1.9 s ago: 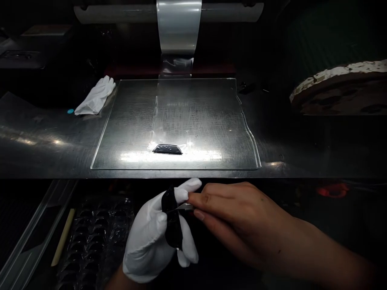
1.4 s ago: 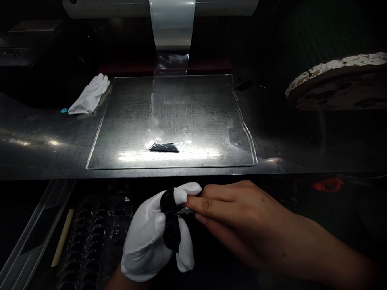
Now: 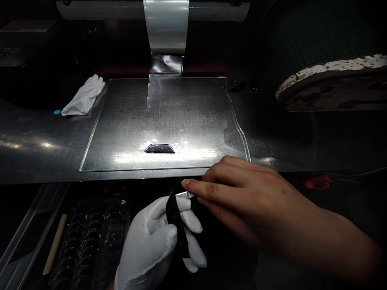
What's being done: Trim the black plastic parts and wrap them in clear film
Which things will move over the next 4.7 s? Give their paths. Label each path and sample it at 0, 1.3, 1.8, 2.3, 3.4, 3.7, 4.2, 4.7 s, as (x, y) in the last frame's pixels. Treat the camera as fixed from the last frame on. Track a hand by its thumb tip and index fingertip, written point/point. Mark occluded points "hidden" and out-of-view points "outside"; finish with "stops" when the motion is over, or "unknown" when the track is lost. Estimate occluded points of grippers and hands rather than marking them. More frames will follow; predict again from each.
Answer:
utility knife with cream handle: (190, 195) (197, 198) (209, 184) (195, 203) (197, 211) (205, 200) (195, 198) (195, 197)
black trapezoid plastic part: (177, 223) (185, 231) (176, 215) (163, 202) (164, 206) (164, 207) (177, 233) (182, 226)
left hand: (177, 219)/(191, 217) (197, 224)/(198, 216) (176, 209)/(182, 197) (160, 191)/(167, 183) (171, 200)/(166, 187) (168, 200)/(168, 189) (180, 219)/(203, 234) (192, 219)/(202, 226)
right hand: (205, 200)/(183, 185) (208, 204)/(194, 192) (218, 189)/(205, 181) (202, 209)/(204, 214) (208, 215)/(214, 226) (215, 209)/(200, 204) (205, 206)/(194, 195) (205, 203)/(196, 195)

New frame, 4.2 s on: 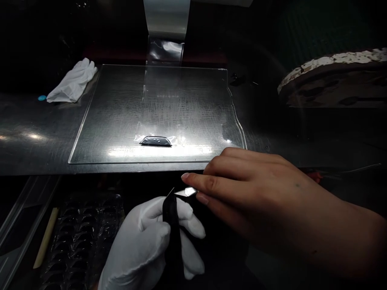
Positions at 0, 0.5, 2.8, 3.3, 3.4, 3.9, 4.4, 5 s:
utility knife with cream handle: (191, 192) (191, 191) (269, 131) stops
black trapezoid plastic part: (172, 228) (177, 221) hidden hidden hidden (217, 200) (174, 184) (156, 128)
red-orange air blow gun: (315, 177) (315, 177) hidden hidden (267, 234) (325, 179) (319, 177) (319, 177)
left hand: (176, 214)/(199, 229) (188, 214)/(198, 220) unknown

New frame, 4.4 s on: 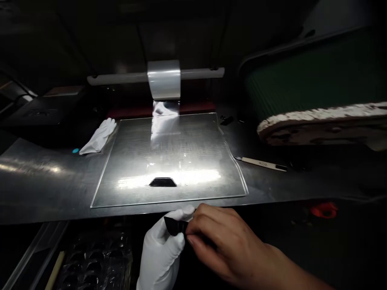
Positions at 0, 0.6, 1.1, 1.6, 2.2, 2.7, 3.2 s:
utility knife with cream handle: (262, 164) (262, 164) (245, 161) (253, 155) (160, 171) (205, 171) (255, 165)
black trapezoid plastic part: (177, 226) (160, 168) stops
left hand: (184, 230)/(184, 212) (158, 194)/(162, 182) unknown
right hand: (192, 237)/(188, 240) (165, 168)/(171, 170) (246, 160)/(242, 159) (256, 157)/(252, 152) (171, 172)/(157, 167) (222, 172)/(206, 170) (215, 171)/(203, 165)

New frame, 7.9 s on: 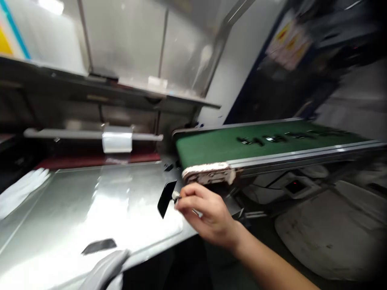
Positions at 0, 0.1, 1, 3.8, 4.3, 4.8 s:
black trapezoid plastic part: (167, 199) (136, 255) outside hidden hidden (211, 284)
right hand: (182, 203)/(176, 206) (159, 261)/(149, 267) (148, 288)/(146, 275) unknown

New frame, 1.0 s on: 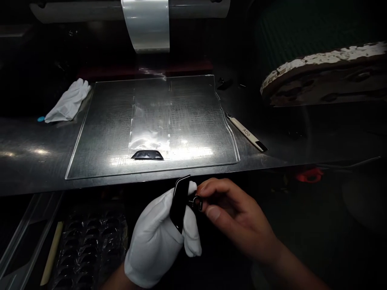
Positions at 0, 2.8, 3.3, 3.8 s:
black trapezoid plastic part: (180, 204) hidden hidden (284, 225)

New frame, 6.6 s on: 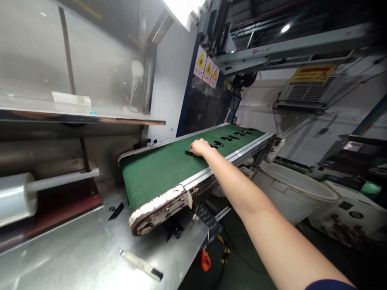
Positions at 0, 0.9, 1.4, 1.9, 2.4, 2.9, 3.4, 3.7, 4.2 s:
black trapezoid plastic part: (190, 153) outside outside hidden outside outside outside outside hidden
right hand: (186, 142)/(188, 139) outside outside outside unknown

